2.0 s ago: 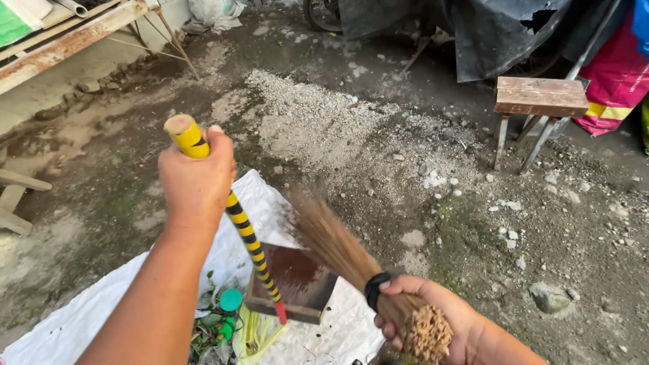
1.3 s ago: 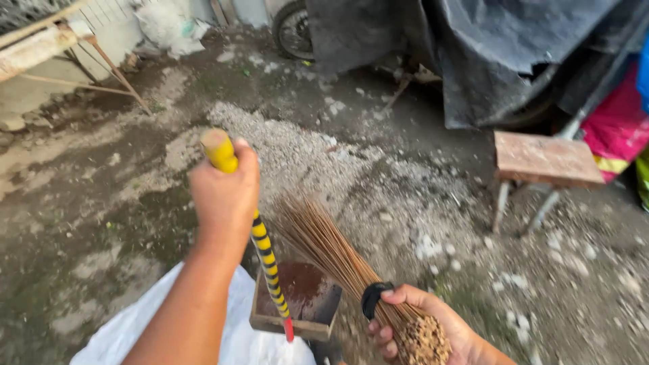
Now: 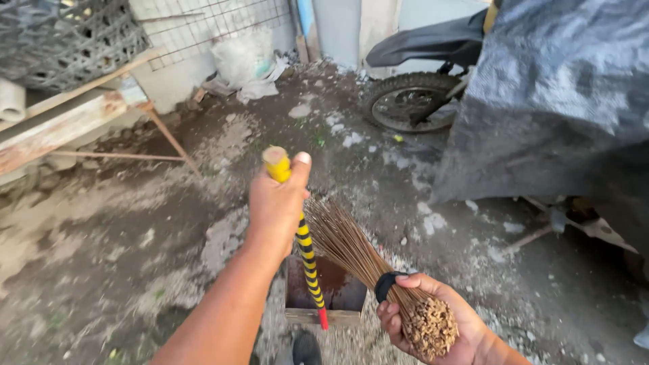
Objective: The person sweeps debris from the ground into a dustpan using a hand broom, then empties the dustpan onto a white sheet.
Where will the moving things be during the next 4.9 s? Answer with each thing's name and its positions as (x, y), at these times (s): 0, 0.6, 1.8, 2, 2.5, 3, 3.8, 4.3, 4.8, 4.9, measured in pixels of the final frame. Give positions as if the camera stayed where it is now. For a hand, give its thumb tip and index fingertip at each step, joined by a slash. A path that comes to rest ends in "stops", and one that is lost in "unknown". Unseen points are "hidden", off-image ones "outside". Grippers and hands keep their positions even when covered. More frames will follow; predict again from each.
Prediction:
dustpan with yellow-black striped handle: (316, 279) (305, 134) (372, 84) (371, 77) (366, 79) (365, 83) (342, 86) (278, 130) (181, 247) (166, 275)
stick hand broom with black band: (369, 270) (362, 149) (423, 100) (427, 102) (417, 116) (423, 108) (389, 112) (329, 140) (245, 225) (232, 241)
small yellow leaf: (399, 138) (399, 138) (399, 138) (399, 138) (393, 139) (366, 145) (317, 189) (277, 225) (259, 295) (253, 315)
left hand: (304, 159)/(302, 176) (322, 68)/(319, 79) (386, 57)/(375, 66) (383, 49)/(374, 59) (384, 52)/(375, 59) (383, 55)/(374, 62) (342, 61)/(334, 72) (259, 80)/(263, 97) (105, 189)/(126, 209) (69, 224)/(95, 242)
right hand: (402, 281)/(384, 294) (375, 162)/(368, 174) (411, 108)/(413, 119) (410, 110)/(412, 116) (416, 129)/(423, 132) (426, 114)/(431, 124) (400, 122)/(406, 129) (359, 145)/(355, 148) (297, 203)/(281, 202) (282, 212)/(266, 212)

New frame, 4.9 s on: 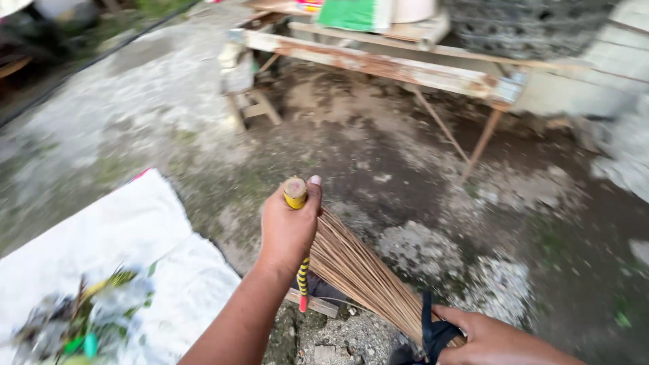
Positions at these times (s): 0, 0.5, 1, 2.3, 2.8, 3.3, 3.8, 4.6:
dustpan with yellow-black striped handle: (306, 282) (186, 331) outside outside outside outside outside outside
stick hand broom with black band: (383, 294) (296, 289) (222, 316) outside outside outside (111, 351) outside
small yellow leaf: (369, 331) (185, 359) hidden hidden outside hidden hidden hidden
left hand: (318, 182)/(315, 205) (83, 241)/(104, 258) outside outside outside outside outside outside
right hand: (444, 354)/(438, 317) (367, 312)/(348, 284) (296, 298)/(273, 283) (180, 342)/(162, 327) (198, 342)/(182, 333) (188, 350)/(176, 341) (173, 327)/(167, 315) outside

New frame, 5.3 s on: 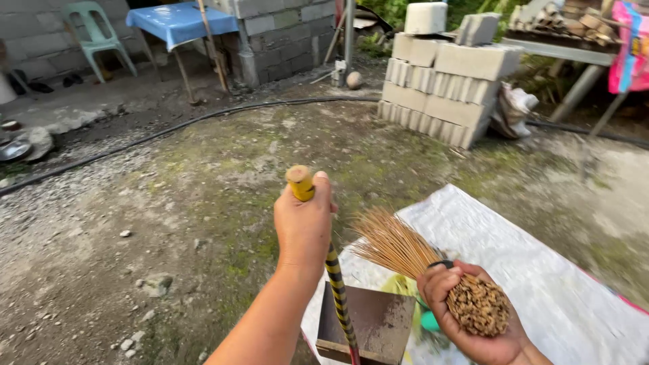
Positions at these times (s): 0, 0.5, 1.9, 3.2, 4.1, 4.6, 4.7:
dustpan with yellow-black striped handle: (350, 314) (229, 190) (258, 54) (314, 17) (349, 4) outside outside
stick hand broom with black band: (424, 264) (295, 170) (289, 54) (334, 18) (364, 10) (382, 3) (385, 3)
left hand: (324, 177)/(328, 194) (216, 98)/(221, 115) (246, 15)/(247, 22) outside outside outside outside
right hand: (460, 265)/(451, 273) (326, 166)/(302, 178) (301, 49)/(295, 56) (343, 15)/(339, 18) (371, 8)/(367, 12) (389, 1)/(385, 4) (391, 1)/(386, 4)

